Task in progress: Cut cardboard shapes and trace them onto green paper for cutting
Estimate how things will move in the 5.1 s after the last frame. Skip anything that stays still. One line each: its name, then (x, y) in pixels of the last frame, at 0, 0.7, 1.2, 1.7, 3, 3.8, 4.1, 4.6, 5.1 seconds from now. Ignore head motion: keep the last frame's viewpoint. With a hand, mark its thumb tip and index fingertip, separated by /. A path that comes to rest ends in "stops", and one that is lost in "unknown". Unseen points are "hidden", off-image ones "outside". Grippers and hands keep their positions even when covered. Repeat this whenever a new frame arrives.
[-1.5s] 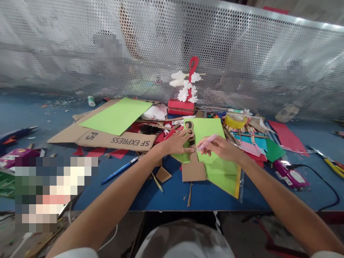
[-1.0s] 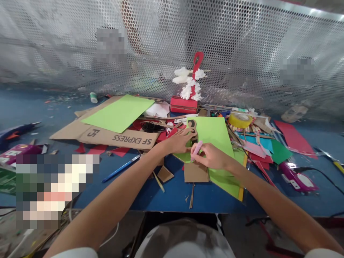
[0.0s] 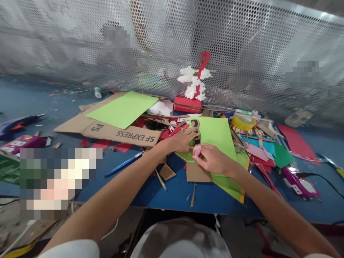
pink pen: (197, 151) (200, 154) (200, 154) (201, 152) (196, 148) (197, 143) (196, 142) (196, 137) (196, 138)
cardboard cutout template: (197, 163) (197, 162) (198, 162) (198, 162) (198, 163) (199, 155) stops
left hand: (194, 149)/(199, 135) (196, 149)/(199, 134) (196, 149)/(200, 135) (195, 149)/(199, 134) (193, 148)/(200, 135) (190, 161)/(193, 161) (200, 170)/(201, 165) (201, 171)/(202, 166) (201, 171)/(202, 168)
right hand: (194, 156)/(197, 159) (195, 158)/(198, 162) (195, 158)/(197, 161) (194, 157)/(195, 159) (192, 153)/(194, 155) (193, 151)/(194, 153) (193, 149)/(194, 152) (194, 145)/(194, 147) (193, 146)/(194, 149)

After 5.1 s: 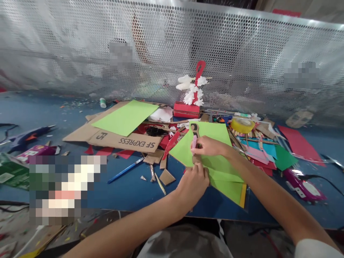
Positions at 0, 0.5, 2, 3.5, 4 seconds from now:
pink pen: (194, 143) (191, 140) (193, 131) (191, 126) (189, 121)
cardboard cutout template: (197, 158) (197, 158) (200, 165) (198, 169) (197, 170)
left hand: (201, 176)/(202, 173) (197, 177)/(202, 170) (202, 154)/(203, 148) (203, 152)/(202, 149) (203, 150)/(202, 148)
right hand: (192, 151)/(193, 153) (190, 146)/(194, 147) (191, 136)/(193, 139) (189, 130)/(191, 131) (187, 126)/(190, 128)

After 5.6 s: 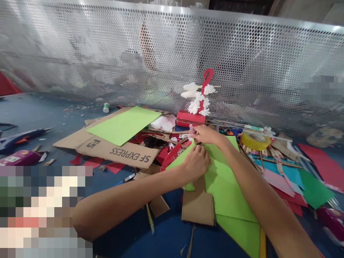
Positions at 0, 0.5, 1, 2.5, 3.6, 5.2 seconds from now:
pink pen: (191, 130) (194, 128) (195, 128) (200, 126) (199, 132) (207, 137)
left hand: (210, 160)/(204, 156) (211, 161)/(204, 152) (210, 161)/(204, 152) (209, 159)/(203, 151) (199, 154)/(199, 147) (202, 166)/(201, 145)
right hand: (190, 135)/(192, 137) (192, 132)/(193, 132) (193, 132)/(194, 134) (198, 130)/(202, 135) (205, 137)/(205, 140) (208, 143)/(204, 144)

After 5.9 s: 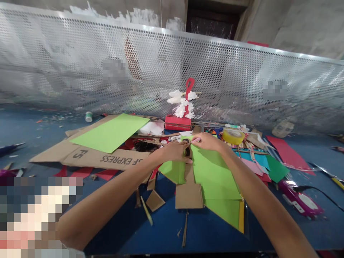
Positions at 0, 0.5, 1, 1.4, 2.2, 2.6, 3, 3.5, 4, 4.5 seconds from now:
pink pen: (196, 140) (197, 144) (198, 145) (198, 144) (196, 146) (194, 150) (202, 138) (201, 143) (197, 150) (197, 159)
left hand: (191, 163)/(190, 146) (191, 163)/(189, 149) (191, 163)/(189, 148) (191, 162)/(189, 148) (190, 162)/(188, 152) (190, 163)/(188, 149) (191, 162)/(188, 151) (191, 174)/(190, 153) (191, 175)/(192, 152) (191, 175)/(194, 153)
right hand: (193, 143)/(192, 143) (195, 149)/(193, 151) (197, 151)/(194, 154) (196, 150)/(194, 151) (195, 152)/(194, 154) (195, 157)/(194, 161) (197, 146)/(196, 147) (198, 152)/(195, 152) (196, 157)/(192, 159) (199, 166)/(195, 171)

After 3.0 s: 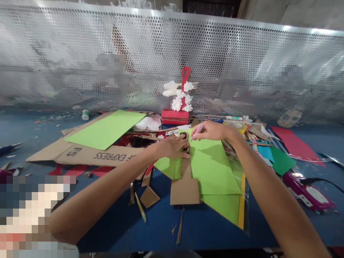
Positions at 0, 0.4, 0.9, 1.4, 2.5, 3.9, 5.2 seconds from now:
pink pen: (198, 130) (198, 136) (194, 144) (194, 153) (194, 165) (203, 157) (212, 143)
cardboard cutout template: (185, 176) (185, 176) (185, 177) (184, 178) (185, 177) hidden (159, 164)
left hand: (189, 157)/(186, 146) (188, 169)/(188, 147) (188, 170)/(190, 146) (188, 170)/(192, 147) (186, 168)/(186, 151) unknown
right hand: (193, 139)/(192, 141) (195, 145)/(192, 146) (193, 151)/(189, 153) (196, 160)/(191, 166) (190, 172)/(191, 178) (198, 160)/(196, 165) (207, 145)/(204, 140)

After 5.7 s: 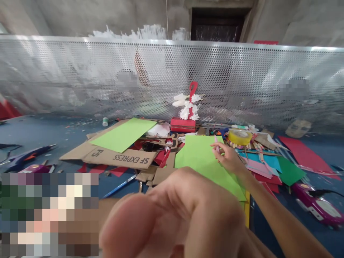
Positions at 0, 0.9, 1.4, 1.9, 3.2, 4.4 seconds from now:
pink pen: (218, 148) (233, 146) (230, 149) (230, 150) (225, 145) hidden
light green paper sheet: (200, 158) (207, 164) (208, 164) (207, 165) (183, 128) (165, 119)
right hand: (213, 151)/(210, 147) (236, 149)/(231, 149) (229, 151)/(226, 152) (227, 152)/(225, 152) (223, 147)/(221, 146) (205, 139)/(208, 134)

